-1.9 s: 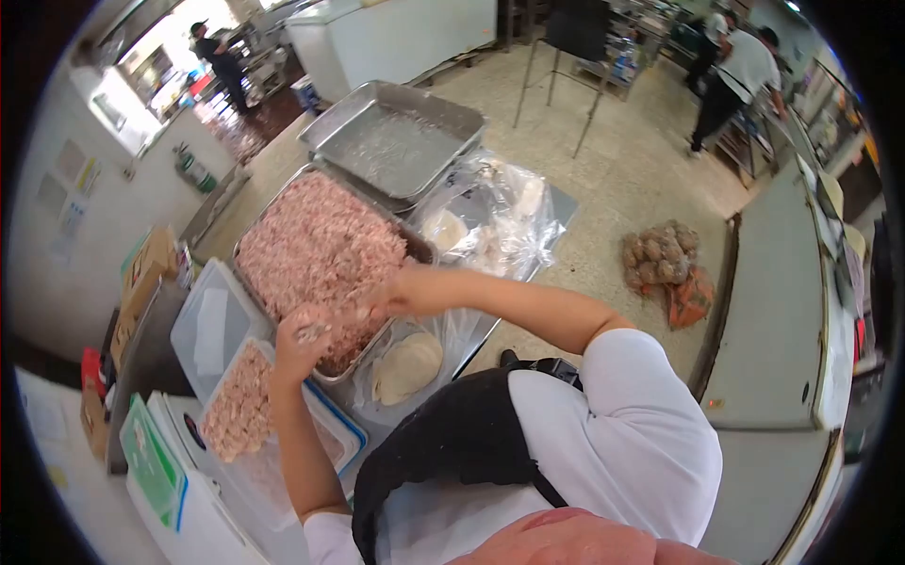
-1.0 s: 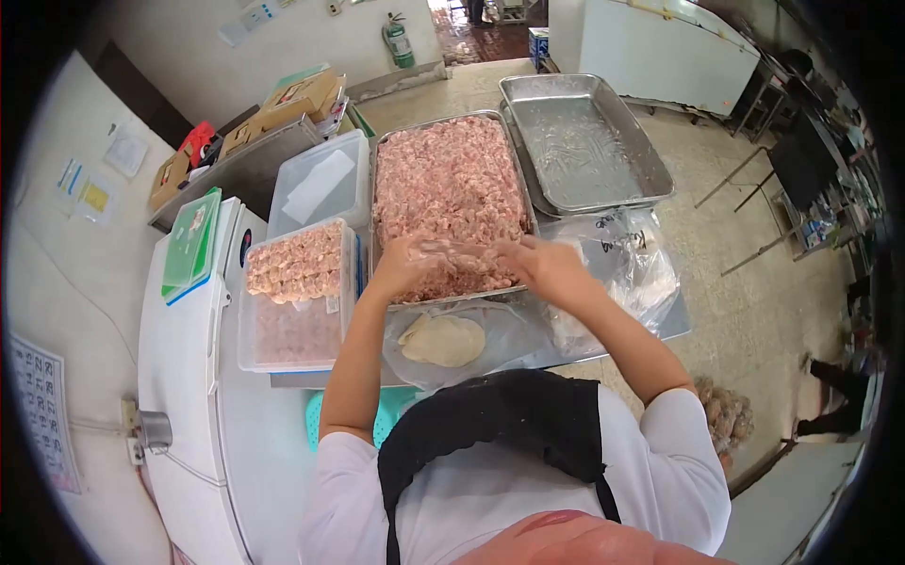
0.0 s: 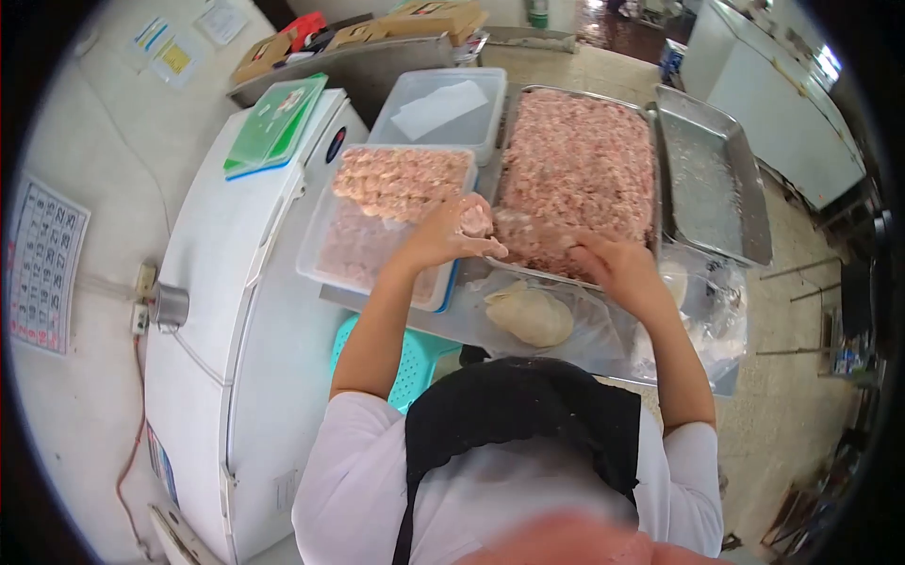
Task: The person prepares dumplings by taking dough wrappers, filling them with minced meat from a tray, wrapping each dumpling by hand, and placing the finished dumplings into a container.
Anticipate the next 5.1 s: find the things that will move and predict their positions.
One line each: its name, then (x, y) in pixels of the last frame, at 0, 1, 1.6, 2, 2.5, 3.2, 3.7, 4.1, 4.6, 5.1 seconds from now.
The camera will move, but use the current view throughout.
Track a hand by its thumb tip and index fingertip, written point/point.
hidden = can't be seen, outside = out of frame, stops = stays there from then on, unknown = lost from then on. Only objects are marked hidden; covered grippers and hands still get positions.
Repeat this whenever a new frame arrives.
flat metal spreader: (544, 233) (615, 257) (627, 260) (624, 258) (606, 276) (612, 243) (625, 241) (602, 238) (618, 245) (638, 242)
meat dumpling in round wrapper: (475, 218) (355, 205) (362, 205) stops
meat dumpling in round wrapper: hidden hidden hidden hidden hidden (538, 312) (545, 264) (580, 211) (571, 229) (602, 234)
left hand: (494, 243)/(484, 212) (352, 204)/(332, 174) (391, 207)/(378, 180) (543, 327)/(543, 310) (557, 313)/(557, 300) (532, 303)/(532, 294) (535, 249)/(542, 245) (536, 185)/(575, 181) (525, 193)/(564, 194) (610, 248)/(614, 195)
right hand: (581, 256)/(581, 239) (624, 289)/(624, 282) (652, 270)/(664, 276) (659, 263)/(661, 261) (628, 281)/(637, 285) (622, 258)/(621, 257) (633, 252)/(621, 259) (612, 257)/(611, 249) (648, 276)/(648, 254) (678, 268)/(665, 257)

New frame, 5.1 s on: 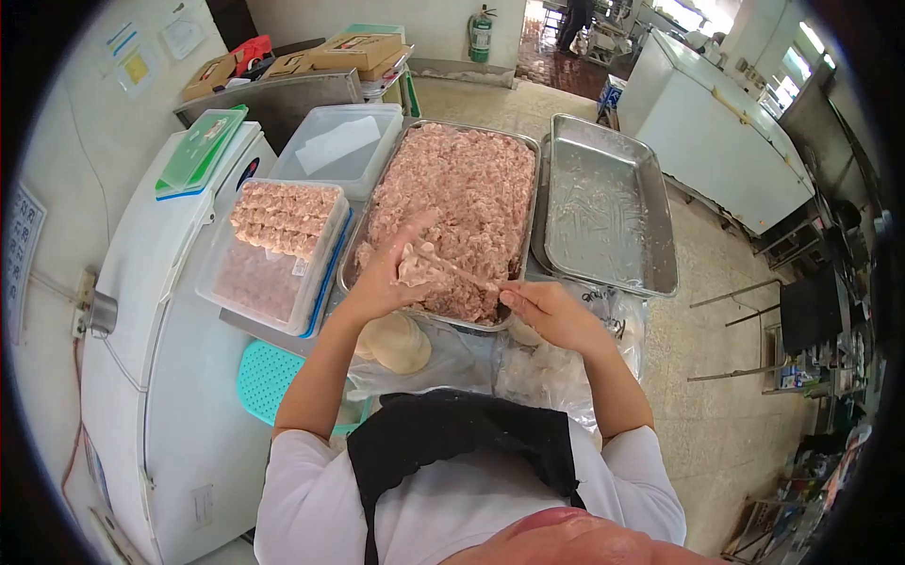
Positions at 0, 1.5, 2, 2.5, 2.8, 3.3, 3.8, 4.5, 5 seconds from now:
flat metal spreader: (460, 273) (452, 283) (360, 280) (395, 302) (388, 296) (390, 297) (448, 287) (432, 309) (446, 308)
meat dumpling in round wrapper: (417, 266) (353, 251) (279, 250) (225, 226) (228, 230) stops
meat dumpling in round wrapper: hidden hidden hidden hidden hidden hidden hidden (406, 349) (368, 329)
left hand: (430, 279)/(431, 227) (363, 275)/(366, 252) (280, 271)/(283, 242) (223, 243)/(218, 220) (225, 240)/(219, 219) (226, 239)/(222, 215) (235, 242)/(231, 219) (406, 343)/(405, 329) (357, 316)/(361, 313)
right hand: (505, 299)/(498, 288) (474, 297)/(483, 285) (373, 313)/(383, 293) (395, 343)/(399, 336) (386, 338)/(391, 327) (386, 336)/(394, 327) (459, 311)/(470, 298) (447, 315)/(467, 320) (473, 313)/(478, 314)

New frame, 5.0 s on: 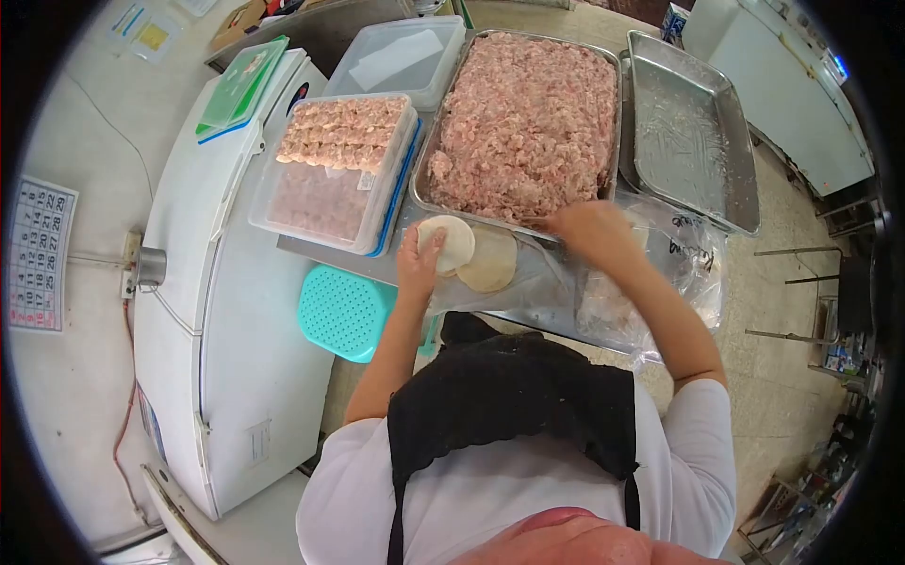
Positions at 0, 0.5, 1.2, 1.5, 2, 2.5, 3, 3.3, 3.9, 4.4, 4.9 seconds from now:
flat metal spreader: (534, 220) (479, 210) (488, 162) (512, 191) (524, 174) (568, 173) (555, 160) (587, 161) (558, 177) (488, 210) (528, 262)
meat dumpling in round wrapper: (447, 243) (386, 217) (441, 165) (470, 158) (486, 157) (519, 160) (499, 156) (507, 166) (492, 173) (351, 181) (364, 188)
left hand: (435, 229)/(439, 226) (363, 206)/(373, 195) (408, 144)/(438, 138) (428, 130)/(472, 125) (444, 116)/(491, 120) (541, 181)/(557, 138) (524, 171)/(511, 158) (534, 182)/(525, 136) (512, 197)/(506, 160) (360, 205)/(356, 174) (363, 198)/(358, 155)
right hand: (565, 226)/(569, 228) (501, 217)/(521, 226) (500, 174)/(501, 190) (536, 212)/(544, 204) (559, 207)/(564, 192) (611, 203)/(605, 200) (593, 181)/(591, 166) (627, 183)/(623, 174) (599, 208)/(600, 189) (508, 245)/(514, 231) (524, 304)/(523, 291)

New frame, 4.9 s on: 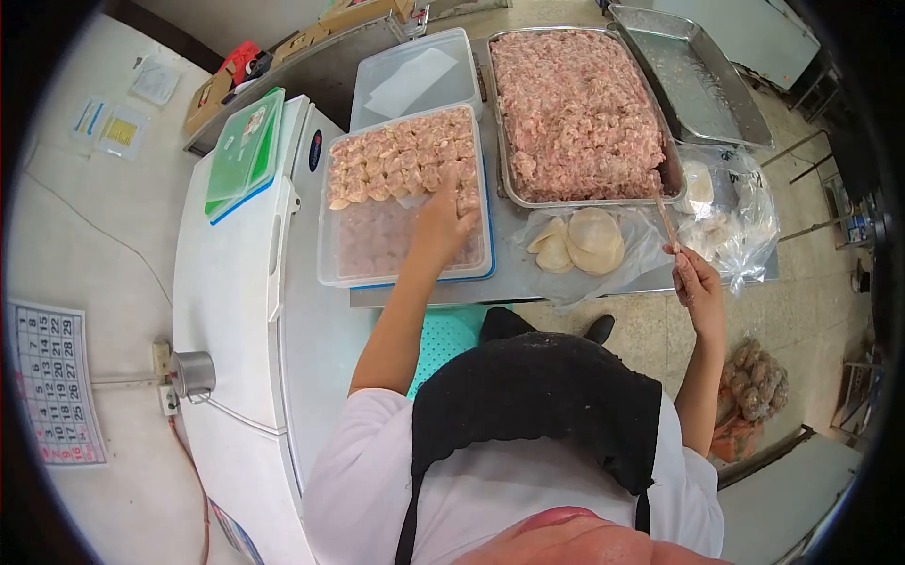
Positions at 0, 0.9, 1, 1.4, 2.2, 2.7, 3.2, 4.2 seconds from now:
flat metal spreader: (665, 219) (640, 220) (637, 221) (645, 229) (634, 227) (622, 232) (642, 186) (666, 184)
left hand: (475, 211)/(454, 167) (431, 199)/(425, 156) (427, 191)/(417, 149) (386, 210)/(373, 168) (408, 204)/(403, 169) (459, 199)/(455, 156) (462, 209)/(451, 160) (608, 233)/(601, 222)

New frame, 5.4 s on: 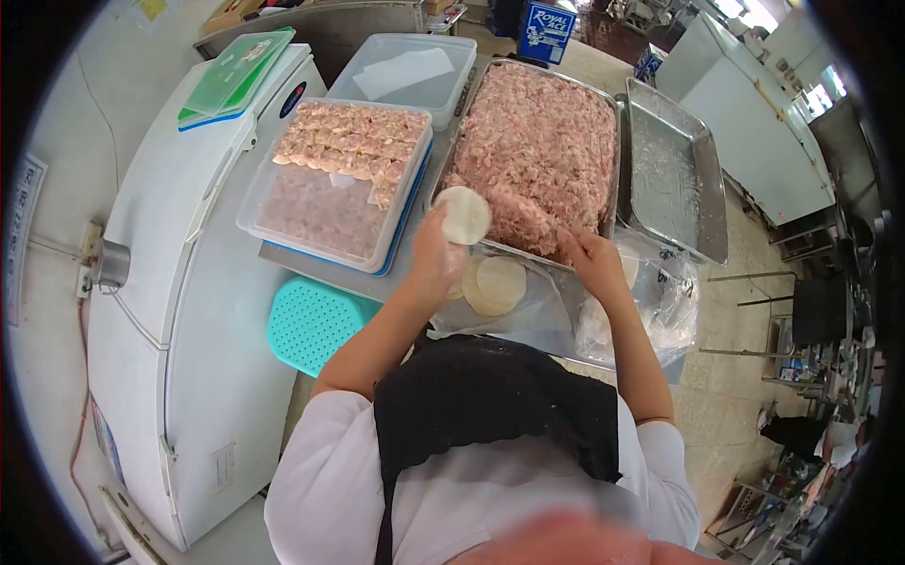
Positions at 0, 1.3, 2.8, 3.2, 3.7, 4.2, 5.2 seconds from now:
flat metal spreader: (544, 226) (546, 221) (571, 232) (573, 233) (490, 256) (411, 278) (552, 302)
meat dumpling in round wrapper: (462, 215) (503, 201) (521, 215) (507, 214) (442, 220) (372, 226) (367, 199)
left hand: (441, 201)/(455, 192) (472, 150)/(511, 145) (541, 242)/(539, 222) (531, 251)/(522, 212) (457, 261)/(454, 224) (370, 267)/(370, 237) (366, 208)/(355, 158)
right hand: (563, 236)/(563, 235) (581, 251)/(581, 232) (603, 251)/(597, 235) (606, 248)/(606, 241) (528, 283)/(533, 264) (438, 319)/(446, 298) (559, 344)/(548, 341)

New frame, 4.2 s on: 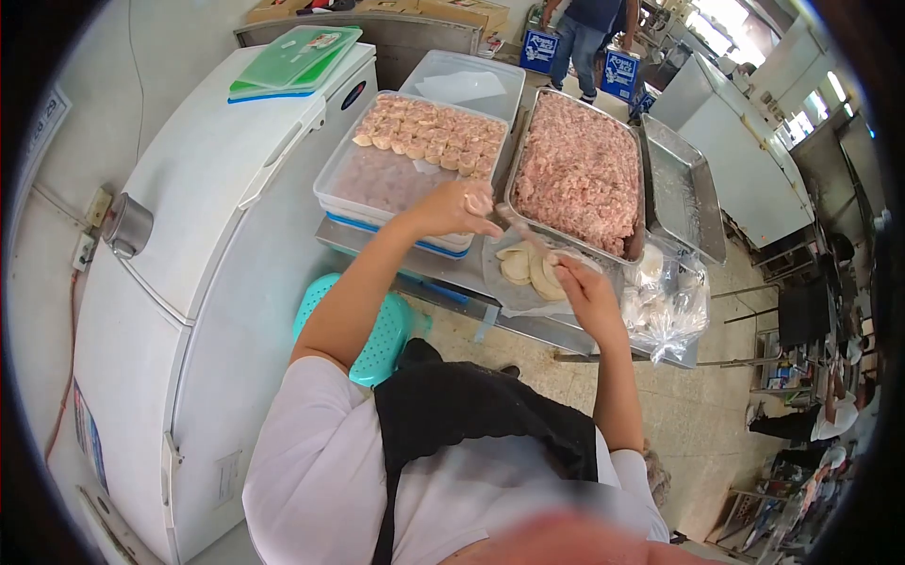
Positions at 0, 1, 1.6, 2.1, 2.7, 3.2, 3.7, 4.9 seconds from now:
flat metal spreader: (532, 240) (622, 273) (626, 225) (627, 229) (629, 234) (623, 228) (612, 239) (611, 203)
meat dumpling in round wrapper: (478, 202) (459, 184) stops
meat dumpling in round wrapper: hidden hidden (575, 269) (572, 269) (558, 231) (535, 196) (536, 191) (577, 184)
left hand: (488, 232)/(487, 207) (465, 189)/(466, 142) (573, 254)/(570, 243) (570, 270)/(566, 265) (546, 220)/(543, 215) (525, 188)/(523, 181) (528, 182)/(529, 177) (536, 157)/(563, 163)
right hand: (559, 272)/(558, 259) (631, 305)/(617, 307) (647, 236)/(649, 239) (638, 231)/(644, 236) (642, 237)/(647, 244) (642, 228)/(647, 229) (621, 242)/(628, 251) (641, 223)/(638, 213)

